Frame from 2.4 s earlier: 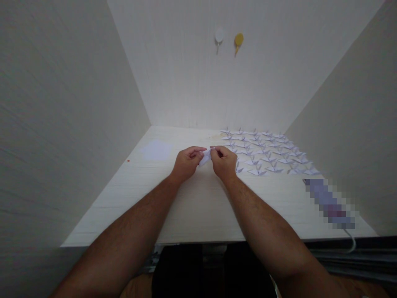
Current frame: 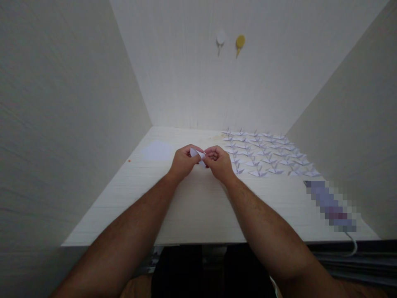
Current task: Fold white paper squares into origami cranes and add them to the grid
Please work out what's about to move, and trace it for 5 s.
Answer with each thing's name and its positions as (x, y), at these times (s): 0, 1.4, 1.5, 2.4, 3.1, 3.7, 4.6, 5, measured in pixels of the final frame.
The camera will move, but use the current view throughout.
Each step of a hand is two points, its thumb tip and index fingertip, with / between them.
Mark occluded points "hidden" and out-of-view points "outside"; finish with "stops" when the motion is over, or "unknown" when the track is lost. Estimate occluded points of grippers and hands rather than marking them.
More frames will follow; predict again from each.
left hand: (202, 157)/(202, 153) (196, 151)/(199, 148) (196, 150)/(198, 148) (203, 151)/(201, 154) (204, 152)/(202, 155) (204, 152)/(201, 157) stops
right hand: (203, 158)/(206, 153) (204, 154)/(205, 156) (205, 152)/(206, 155) (205, 152)/(207, 155) (203, 155)/(207, 159) (207, 151)/(208, 156) (210, 154)/(207, 153) (209, 155)/(204, 155)

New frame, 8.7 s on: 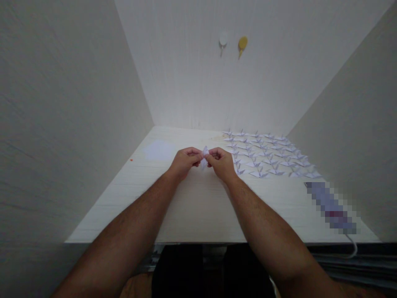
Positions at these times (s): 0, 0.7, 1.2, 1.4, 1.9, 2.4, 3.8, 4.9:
left hand: (206, 156)/(201, 156) (205, 154)/(201, 156) (206, 155)/(201, 155) (206, 155)/(200, 156) (204, 153)/(200, 155) (202, 153)/(199, 155) (201, 151)/(200, 153) (200, 148)/(199, 150)

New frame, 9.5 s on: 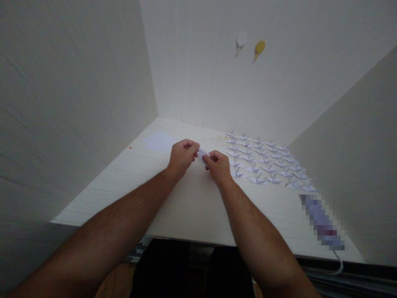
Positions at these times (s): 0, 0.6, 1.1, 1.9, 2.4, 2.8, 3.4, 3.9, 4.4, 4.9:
left hand: (200, 145)/(198, 148) (200, 145)/(196, 150) (207, 152)/(200, 151) (202, 148)/(196, 152) (207, 156)/(201, 158) (207, 156)/(202, 158) (203, 149)/(200, 152) (206, 151)/(199, 151) (209, 153)/(205, 152) (206, 149)/(202, 149)

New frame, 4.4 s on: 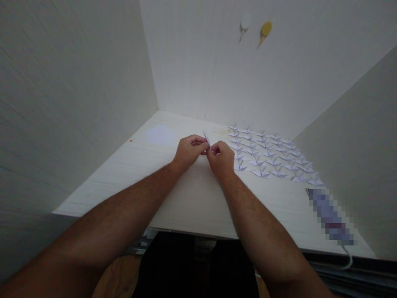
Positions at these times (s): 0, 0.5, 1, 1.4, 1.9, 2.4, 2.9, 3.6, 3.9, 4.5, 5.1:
partly folded white paper crane: (207, 142) (207, 143) (209, 143) (208, 143) (207, 147) (206, 149) (207, 149) (208, 147) (208, 148) (205, 150) (208, 144)
left hand: (210, 145)/(206, 144) (207, 141)/(203, 141) (208, 142)/(206, 142) (207, 147)/(206, 139) (207, 147)/(206, 144) (205, 148)/(203, 145) (206, 146)/(202, 142) (206, 147)/(198, 139) (206, 149)/(202, 139) (206, 149)/(202, 141) (207, 144)/(202, 147)
right hand: (210, 148)/(212, 153) (203, 149)/(208, 149) (210, 145)/(215, 142) (209, 146)/(212, 141) (209, 149)/(210, 146) (210, 149)/(210, 148) (211, 149)/(211, 148) (209, 147)/(210, 151) (209, 148)/(210, 153) (207, 149)/(208, 154) (208, 148)/(214, 146)

